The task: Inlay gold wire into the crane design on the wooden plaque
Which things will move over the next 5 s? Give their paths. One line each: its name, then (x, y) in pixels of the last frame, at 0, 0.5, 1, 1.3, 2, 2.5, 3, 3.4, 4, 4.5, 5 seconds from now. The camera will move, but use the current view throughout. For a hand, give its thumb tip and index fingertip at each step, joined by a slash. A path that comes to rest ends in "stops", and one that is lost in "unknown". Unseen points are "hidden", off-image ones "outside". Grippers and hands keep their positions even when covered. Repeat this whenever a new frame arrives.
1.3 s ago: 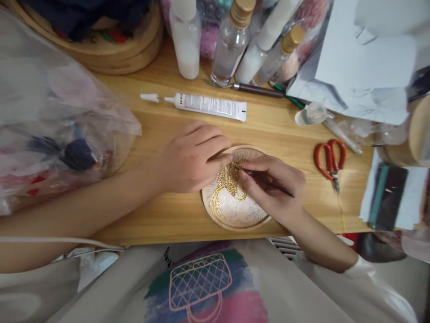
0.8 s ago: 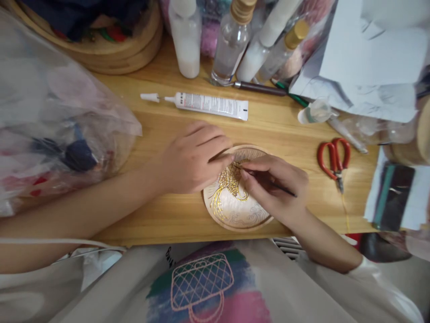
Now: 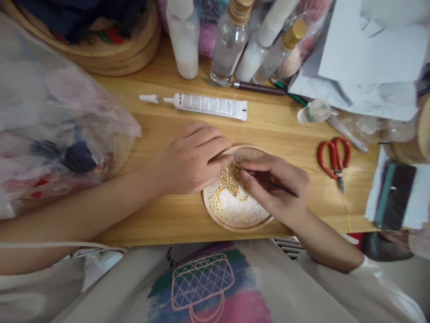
black tweezers: (269, 181) (268, 180) (269, 181) (268, 180) (268, 181) (269, 181) (268, 181) (270, 180) (284, 175) stops
left hand: (226, 163)/(227, 163) (227, 162)/(224, 161) (226, 162)/(225, 163) (225, 163)/(224, 162) (227, 161)/(226, 162) (229, 163)/(224, 163) (227, 161)/(223, 162) (218, 156)/(232, 158) (218, 168)/(231, 166) (218, 161)/(239, 162) (218, 166)/(235, 165)
right hand: (242, 174)/(240, 172) (242, 175)/(239, 173) (242, 176)/(239, 173) (242, 175)/(239, 173) (242, 175)/(240, 173) (242, 176)/(239, 175) (242, 175)/(240, 176) (243, 174)/(242, 175) (256, 167)/(256, 167) stops

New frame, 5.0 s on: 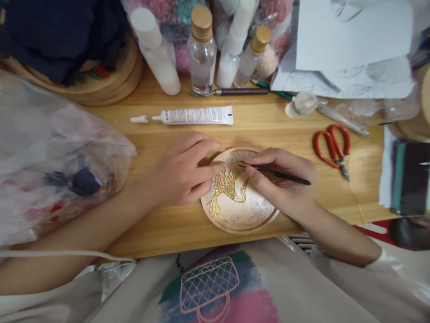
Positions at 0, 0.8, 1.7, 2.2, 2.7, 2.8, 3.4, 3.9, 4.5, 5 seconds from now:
black tweezers: (275, 173) (275, 173) (261, 178) stops
right hand: (248, 169)/(248, 171) (248, 168)/(245, 170) (236, 176)/(231, 175) stops

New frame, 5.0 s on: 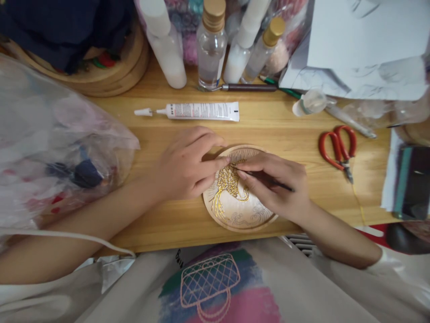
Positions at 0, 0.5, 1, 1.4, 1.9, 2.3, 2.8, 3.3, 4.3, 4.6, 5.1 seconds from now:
black tweezers: (265, 178) (263, 178) (279, 170) (292, 150) (298, 165) (318, 142) (330, 143) (326, 135) (280, 133) (282, 130) (283, 130)
left hand: (216, 166)/(227, 164) (216, 167)/(228, 163) (215, 154)/(231, 145) (217, 141)/(205, 143) (297, 193)/(251, 186) (257, 152)/(217, 160) unknown
right hand: (240, 174)/(236, 173) (239, 175)/(236, 174) (252, 166)/(252, 167) (280, 157)/(277, 152) (296, 217)/(278, 181) (318, 166)/(305, 148) (326, 155)/(323, 147) (323, 135)/(320, 130) (288, 144)/(270, 136) (289, 139)/(275, 134) (277, 144)/(265, 140)

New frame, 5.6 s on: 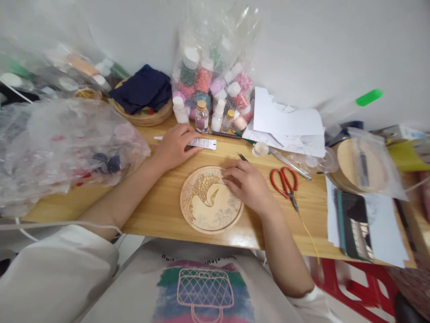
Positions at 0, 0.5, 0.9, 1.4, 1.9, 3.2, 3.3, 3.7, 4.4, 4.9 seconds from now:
length of gold wire: (310, 236) (310, 236) (310, 236) (310, 236) (310, 236) hidden hidden (305, 226) (308, 253) (340, 312)
right hand: (225, 178)/(221, 177) (225, 176)/(222, 180) (223, 177)/(221, 179) (223, 176)/(222, 179) (227, 172)/(225, 175) (300, 174)/(292, 171) (308, 196)/(303, 195) (311, 242)/(304, 228) (309, 259)/(306, 254) (340, 295)/(349, 279)

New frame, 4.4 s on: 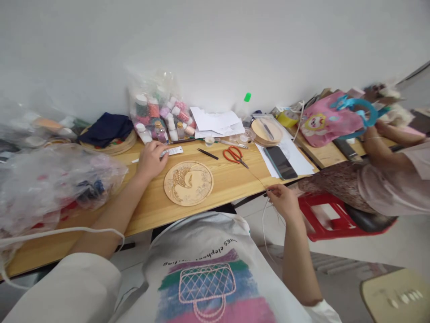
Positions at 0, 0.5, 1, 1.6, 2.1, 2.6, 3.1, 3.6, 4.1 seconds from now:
length of gold wire: (264, 187) (269, 189) (166, 175) (172, 140) (171, 147) (165, 152) (161, 151) (145, 145) (147, 162)
left hand: (167, 152)/(169, 150) (168, 149)/(170, 149) (171, 138)/(175, 153) (169, 144)/(168, 160) (169, 152)/(173, 156) (164, 158)/(166, 163) (162, 158)/(165, 161) (149, 144)/(148, 148) (151, 141)/(149, 143)
right hand: (268, 191)/(266, 191) (272, 184)/(274, 177) (174, 195)/(171, 199) (187, 153)/(186, 157) (181, 161)/(181, 167) (201, 151)/(200, 149) (205, 153)/(203, 153) (199, 146)/(198, 146) (197, 144)/(196, 144)

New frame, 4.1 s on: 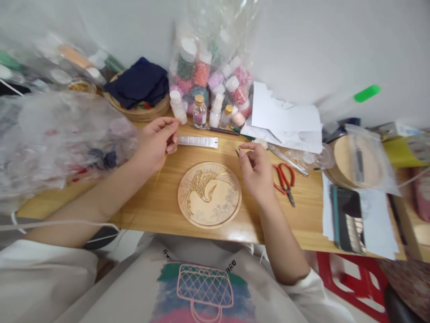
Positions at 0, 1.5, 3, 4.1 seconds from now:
black tweezers: (246, 159) (243, 165) (230, 166) (228, 167)
length of gold wire: (165, 160) (198, 150) stops
left hand: (182, 123)/(178, 125) (185, 144)/(189, 145) (188, 144)/(187, 145) (188, 143)/(187, 144)
right hand: (240, 152)/(239, 149) (234, 155)/(227, 143) (215, 164)/(211, 162) (214, 165)/(210, 164)

